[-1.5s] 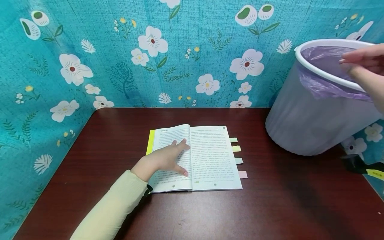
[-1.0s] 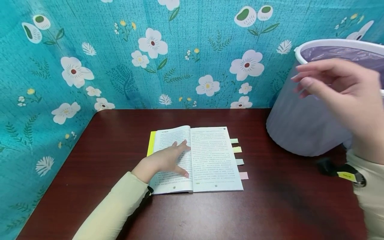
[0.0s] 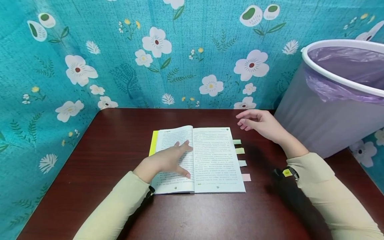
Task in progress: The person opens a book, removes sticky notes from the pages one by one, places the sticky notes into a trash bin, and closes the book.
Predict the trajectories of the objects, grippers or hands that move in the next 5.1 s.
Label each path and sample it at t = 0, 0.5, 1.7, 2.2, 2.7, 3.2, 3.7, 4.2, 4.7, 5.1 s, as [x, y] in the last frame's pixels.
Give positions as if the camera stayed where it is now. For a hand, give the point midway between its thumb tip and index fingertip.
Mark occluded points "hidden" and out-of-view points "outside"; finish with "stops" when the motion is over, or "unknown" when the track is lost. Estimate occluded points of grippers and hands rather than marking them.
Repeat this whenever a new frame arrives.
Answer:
light green sticky note strip: [237, 141] [237, 141] [236, 138] [235, 134] [228, 129] [215, 125] [202, 124] [201, 125] [204, 123] [217, 125]
right hand: [242, 120] [239, 139] [240, 138] [237, 134] [230, 128] [218, 123] [207, 123] [205, 124] [208, 122] [219, 127]

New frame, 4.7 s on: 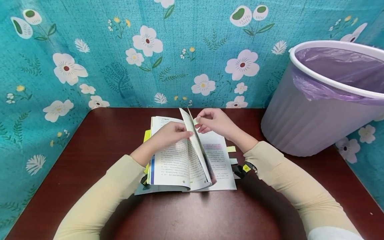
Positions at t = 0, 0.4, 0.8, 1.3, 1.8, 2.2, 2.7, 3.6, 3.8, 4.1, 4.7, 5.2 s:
light green sticky note strip: [196, 122] [209, 124] [215, 130] [219, 136] [219, 139] stops
left hand: [194, 136] [180, 135] [176, 135] [163, 132] [160, 140] [164, 146] [169, 149] [192, 177] stops
right hand: [199, 121] [211, 126] [220, 131] [228, 137] [229, 141] [225, 140] [224, 141] [223, 141] [223, 141] [224, 141] [226, 140] [228, 141]

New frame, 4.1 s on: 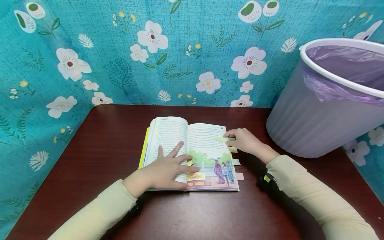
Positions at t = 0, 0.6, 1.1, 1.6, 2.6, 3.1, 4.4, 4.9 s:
light green sticky note strip: [225, 139] [225, 139] [225, 139] [226, 138] [229, 140] [231, 138] [246, 116] [255, 108]
right hand: [228, 141] [231, 140] [233, 141] [234, 140] [239, 140] [241, 139] [259, 116] [270, 108]

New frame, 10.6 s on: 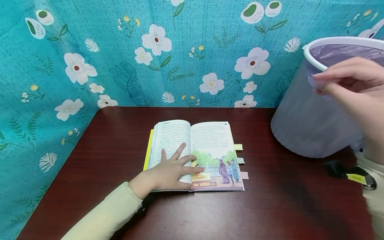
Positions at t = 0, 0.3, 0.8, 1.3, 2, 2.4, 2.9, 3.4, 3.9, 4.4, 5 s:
yellow sticky note strip: [238, 147] [238, 147] [238, 147] [238, 147] [238, 147] [237, 146] [237, 146] [237, 144] [237, 144] [236, 141] [234, 136]
right hand: [319, 80] [285, 100] [255, 115] [238, 132] [237, 143] [238, 146] [239, 146] [238, 145] [238, 144] [239, 142] [236, 137]

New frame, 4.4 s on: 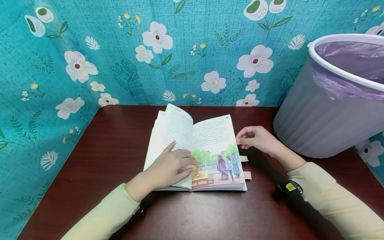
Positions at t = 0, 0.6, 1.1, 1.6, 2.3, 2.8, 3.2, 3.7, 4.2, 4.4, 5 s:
yellow sticky note strip: [238, 141] [236, 136] [218, 135] [220, 134] [222, 139] [225, 142] [225, 147] [225, 148] [226, 149] [227, 150] [231, 149]
left hand: [198, 169] [196, 157] [200, 156] [209, 150] [170, 145] [164, 151] [166, 156] [184, 160] [191, 166] [191, 167] [202, 172]
right hand: [241, 141] [238, 136] [229, 134] [226, 134] [231, 138] [231, 142] [231, 147] [230, 150] [230, 151] [231, 151] [237, 151]

